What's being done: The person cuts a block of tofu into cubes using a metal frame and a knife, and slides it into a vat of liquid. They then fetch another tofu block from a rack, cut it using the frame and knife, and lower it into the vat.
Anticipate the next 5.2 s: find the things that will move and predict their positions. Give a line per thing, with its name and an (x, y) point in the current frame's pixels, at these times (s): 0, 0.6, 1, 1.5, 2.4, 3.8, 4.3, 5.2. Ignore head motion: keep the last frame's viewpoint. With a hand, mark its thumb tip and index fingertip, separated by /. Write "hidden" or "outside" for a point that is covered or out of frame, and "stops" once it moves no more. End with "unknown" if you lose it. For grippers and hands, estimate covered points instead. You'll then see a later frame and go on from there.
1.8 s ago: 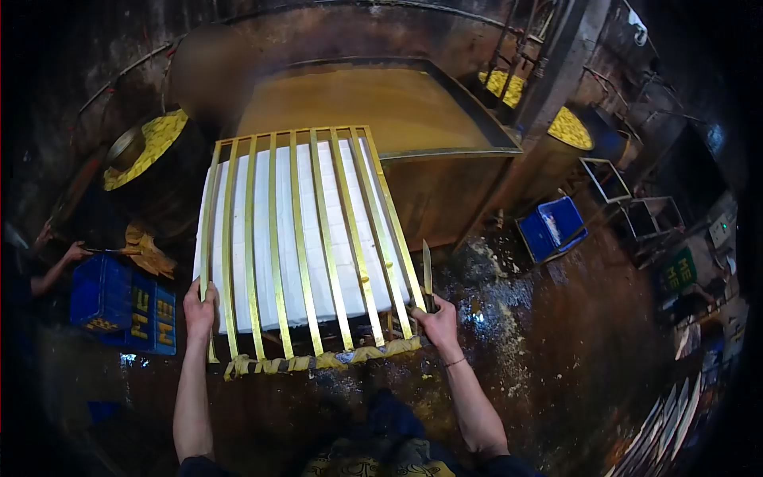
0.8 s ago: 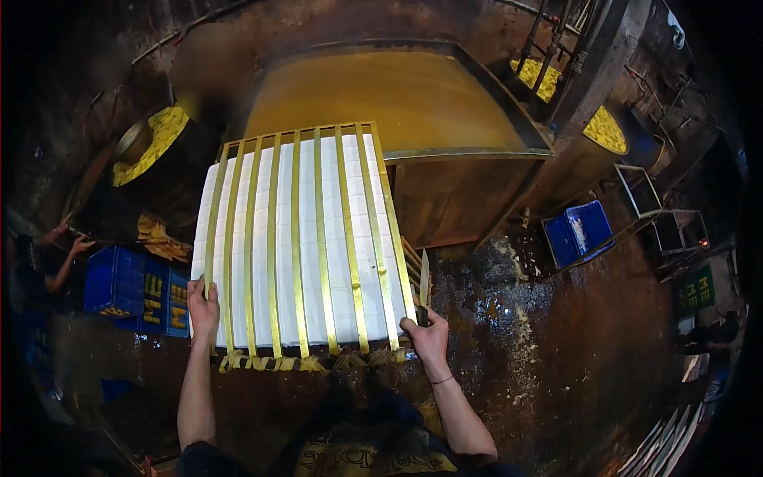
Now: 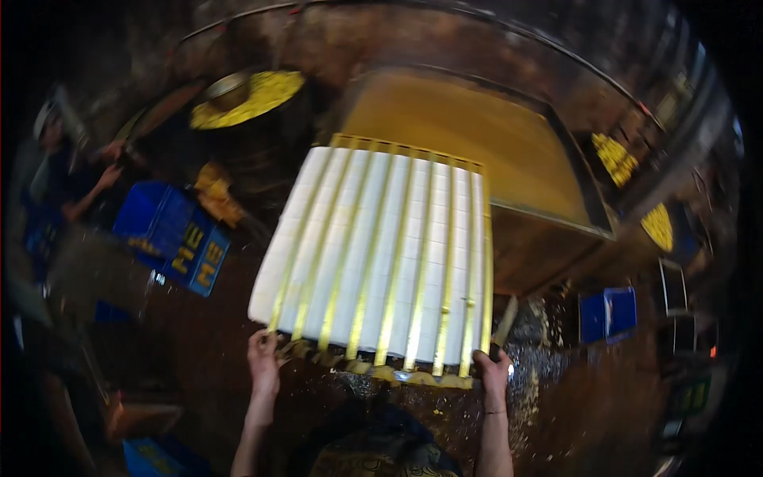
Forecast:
brass cutting frame with nine bars: (393, 253) (389, 255) (378, 250) (396, 247) stops
black-handled knife: (503, 330) (508, 331) (419, 391) (509, 241) (468, 343) (431, 215) (410, 139) (387, 141)
left hand: (272, 332)/(269, 327) (268, 334)/(264, 325) (365, 375)/(365, 367) (401, 283)/(397, 249) (395, 284)/(391, 248) (393, 279)/(392, 248) (388, 270)/(391, 247) (307, 218)/(307, 197)
right hand: (475, 351)/(480, 343) (511, 339)/(514, 332) (427, 401)/(426, 388) (508, 234)/(508, 230) (461, 346)/(465, 343) (421, 217)/(430, 215) (401, 136)/(405, 136) (379, 140)/(382, 139)

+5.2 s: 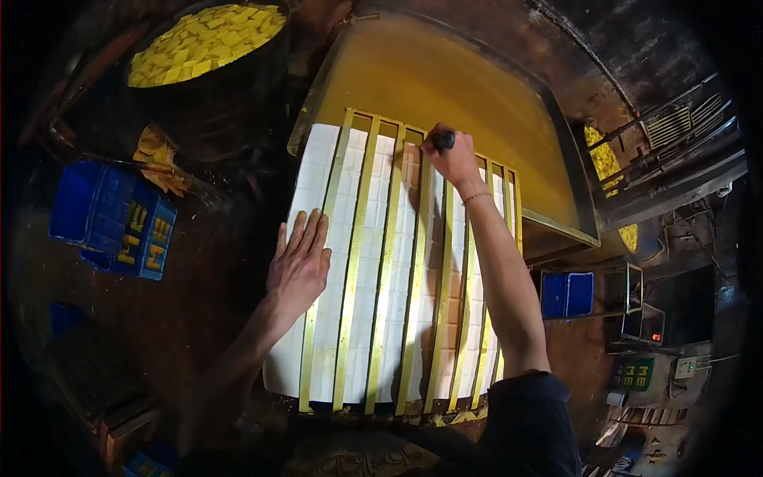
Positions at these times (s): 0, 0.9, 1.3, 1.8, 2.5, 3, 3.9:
brass cutting frame with nine bars: (415, 262) (415, 262) (415, 262) (415, 262) (415, 262) (415, 262) (408, 231)
black-handled knife: (440, 141) (409, 171) (406, 239) (357, 365) (343, 116) (306, 433) (540, 81)
left hand: (325, 249)/(322, 215) (326, 257)/(322, 221) (324, 255)/(319, 219) (325, 254)/(319, 218) (325, 255)/(316, 219) (287, 436)/(240, 371) (341, 425)/(341, 412)
right hand: (429, 136)/(431, 135) (400, 175)/(402, 172) (382, 243)/(386, 239) (342, 360)/(342, 350) (331, 125)/(331, 120) (301, 431)/(302, 423) (529, 95)/(529, 83)

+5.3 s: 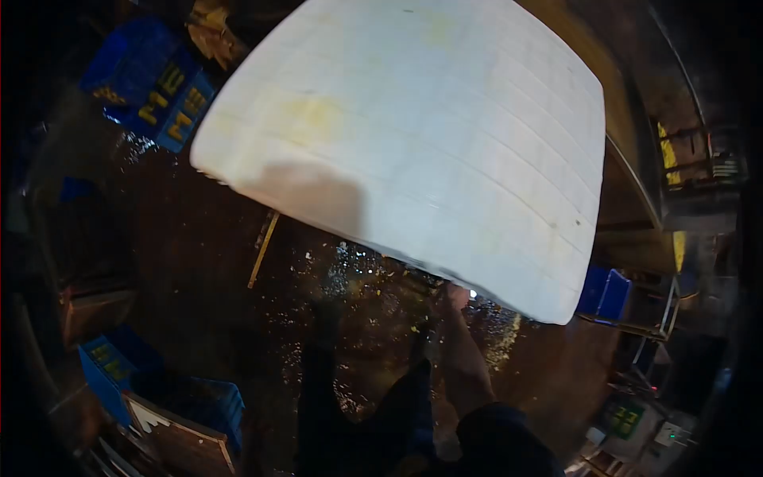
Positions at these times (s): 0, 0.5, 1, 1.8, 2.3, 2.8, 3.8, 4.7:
brass cutting frame with ten bars: hidden (578, 274) (528, 88) (412, 125) (402, 120) (405, 126) (414, 109) (419, 108)
black-handled knife: hidden hidden (720, 165) (591, 65) (590, 64) (594, 64) (592, 62) (670, 127)
left hand: (260, 415)/(256, 405) (497, 387)/(478, 365) (628, 336)/(614, 335) (500, 250)/(473, 262) (489, 244)/(463, 255) (490, 247)/(465, 259) (582, 303)/(568, 308) (651, 154)/(642, 153)
right hand: (443, 279)/(456, 282) (624, 287)/(613, 287) (717, 156)/(716, 149) (589, 80)/(575, 62) (589, 76)/(573, 61) (592, 74)/(578, 57) (589, 79)/(570, 61) (670, 121)/(662, 122)

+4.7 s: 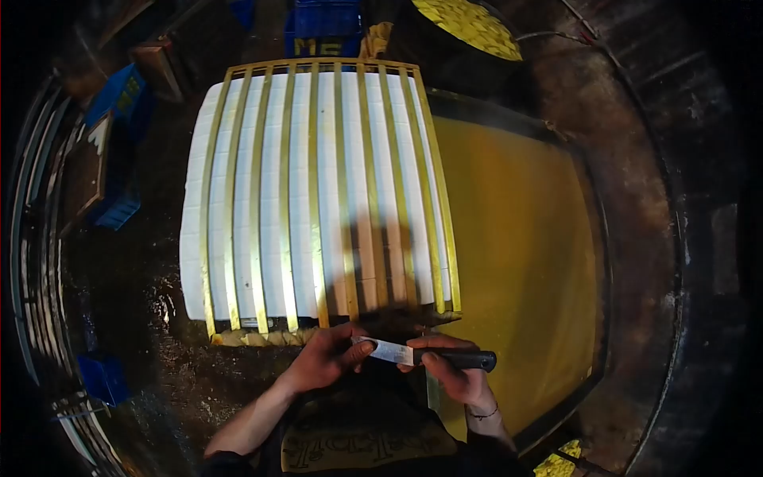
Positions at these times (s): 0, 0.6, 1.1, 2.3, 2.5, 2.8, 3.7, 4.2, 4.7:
black-handled knife: (423, 355) (409, 53) (460, 274) (366, 72) (402, 271) (340, 70) (302, 49) (281, 232) (270, 180)
left hand: (371, 349)/(372, 344) (345, 220)/(334, 172) (344, 219)/(334, 172) (339, 214)/(331, 172) (338, 215)/(330, 172) (336, 213)/(328, 172) (213, 170)/(207, 137) (206, 175)/(204, 141) (209, 173)/(203, 144)
right hand: (429, 351)/(413, 338) (399, 46)/(404, 48) (446, 277)/(445, 274) (348, 74)/(359, 79) (380, 270)/(390, 274) (322, 69)/(328, 73) (288, 52)/(296, 54) (265, 230)/(270, 231) (256, 183)/(265, 188)

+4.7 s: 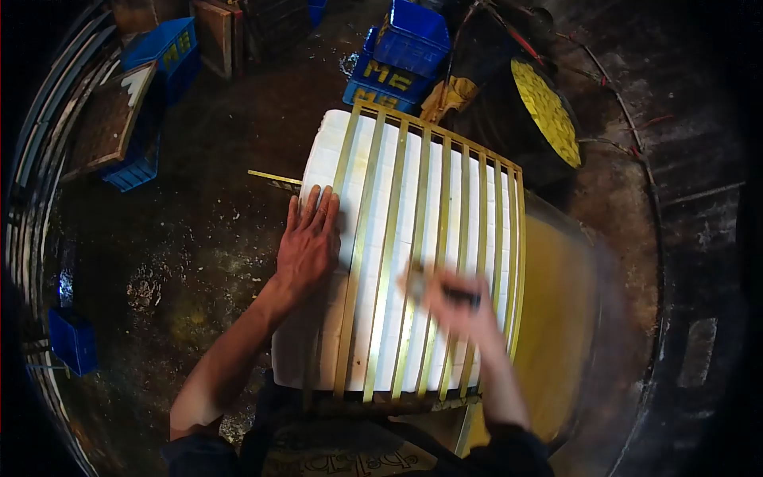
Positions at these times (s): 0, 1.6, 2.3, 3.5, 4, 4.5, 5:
brass cutting frame with ten bars: (427, 253) (427, 253) (427, 253) (417, 264) (373, 345) (337, 404) (312, 442)
black-handled knife: (446, 291) (353, 406) (341, 223) hidden hidden hidden hidden
left hand: (331, 231)/(331, 192) (333, 229)/(330, 195) (329, 283)/(290, 227) (338, 337)/(338, 288) unknown
right hand: (430, 290)/(433, 294) (341, 411)/(346, 404) (315, 219)/(330, 221) (311, 373)/(326, 369) unknown

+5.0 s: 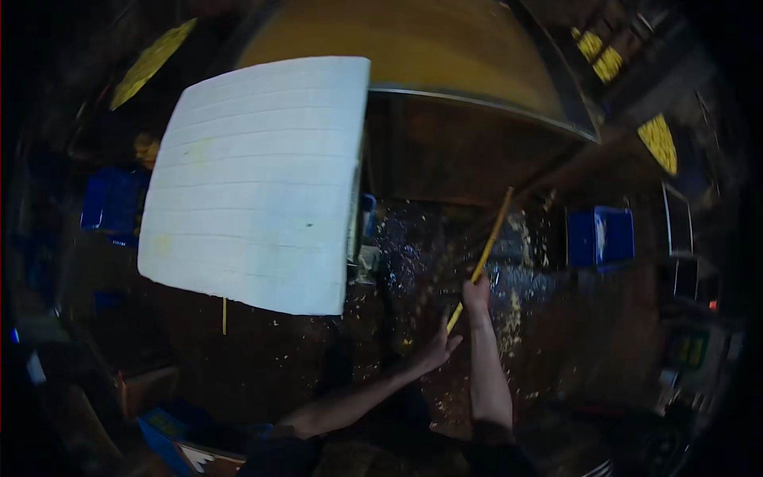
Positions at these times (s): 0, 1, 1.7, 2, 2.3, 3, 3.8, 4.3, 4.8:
brass cutting frame with ten bars: (475, 268) hidden hidden (375, 241) stops
white tofu slab: (260, 185) (260, 185) (262, 178) (257, 151) (279, 89) (335, 60) hidden hidden (259, 9)
square wooden tray: hidden hidden (234, 187) (227, 157) (251, 92) (322, 63) (339, 35) (297, 10) outside
small white tofu cube: hidden (325, 301) (344, 256) (344, 256) (344, 256) (344, 256) hidden hidden hidden
left hand: (455, 340)/(443, 304) (210, 318)/(204, 306) (153, 251)/(163, 241) (139, 217)/(149, 208) (166, 142)/(177, 127) (200, 117)/(187, 110) (199, 176)/(189, 173) (194, 180)/(188, 176) (194, 170)/(186, 170)
right hand: (462, 274)/(466, 265) (318, 300)/(346, 291) (346, 286)/(342, 267) (362, 254)/(354, 237) (388, 131)/(380, 129) (418, 56)/(415, 55) (344, 3)/(358, 5) (272, 34)/(284, 15) outside

